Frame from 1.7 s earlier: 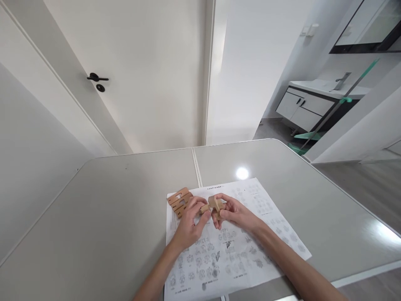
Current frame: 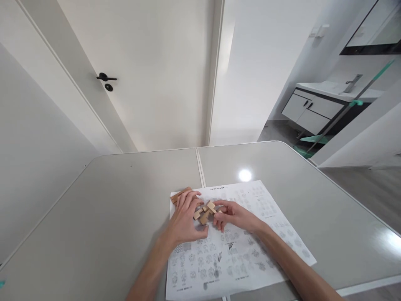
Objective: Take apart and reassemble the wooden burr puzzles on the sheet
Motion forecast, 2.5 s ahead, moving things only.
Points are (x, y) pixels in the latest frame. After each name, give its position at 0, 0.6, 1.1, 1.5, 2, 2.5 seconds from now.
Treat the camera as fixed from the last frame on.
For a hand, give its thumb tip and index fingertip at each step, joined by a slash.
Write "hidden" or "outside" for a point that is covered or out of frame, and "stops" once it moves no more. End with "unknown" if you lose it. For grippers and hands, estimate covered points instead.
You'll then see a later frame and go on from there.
light wooden burr puzzle pieces: (206, 213) (205, 209) (204, 211) (202, 211) (200, 213) (196, 216)
left hand: (205, 225)/(206, 206) (203, 216)/(205, 199) (204, 221)/(206, 204) (203, 214)/(203, 199) (174, 191)/(179, 188) (174, 191)/(179, 188)
right hand: (215, 215)/(207, 208) (214, 212)/(215, 209) (216, 217)/(212, 216) (214, 216)/(209, 210) (211, 218)/(204, 208) (208, 218)/(201, 209)

